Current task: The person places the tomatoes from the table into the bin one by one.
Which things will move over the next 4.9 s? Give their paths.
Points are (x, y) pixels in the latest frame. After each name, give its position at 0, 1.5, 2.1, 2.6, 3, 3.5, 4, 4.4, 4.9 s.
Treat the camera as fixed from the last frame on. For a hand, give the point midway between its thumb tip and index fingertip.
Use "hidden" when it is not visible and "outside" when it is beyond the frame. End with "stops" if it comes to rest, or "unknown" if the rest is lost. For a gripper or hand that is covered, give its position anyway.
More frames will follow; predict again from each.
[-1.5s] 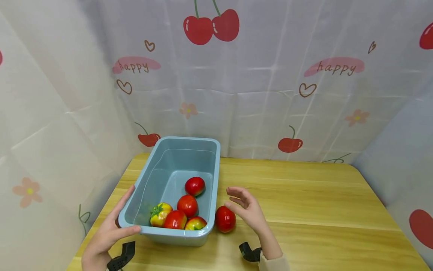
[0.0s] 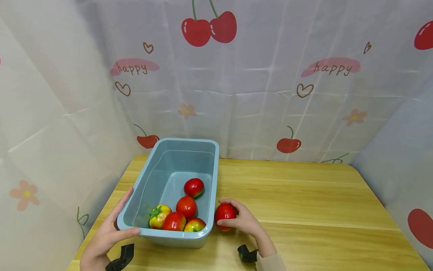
red and yellow tomato: (225, 217) (231, 208) (225, 199) (214, 197) (205, 199) (186, 213) (176, 179) stops
right hand: (221, 211) (229, 201) (224, 192) (212, 190) (203, 191) (198, 195) (199, 196) (201, 195) (204, 193)

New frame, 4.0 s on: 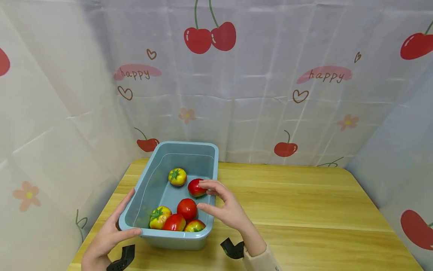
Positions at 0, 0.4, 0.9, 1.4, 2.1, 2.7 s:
left hand: (139, 207) (140, 207) (139, 207) (137, 198) (179, 195) (220, 211)
right hand: (200, 196) (202, 195) (204, 193) (219, 190) (240, 193) (244, 204)

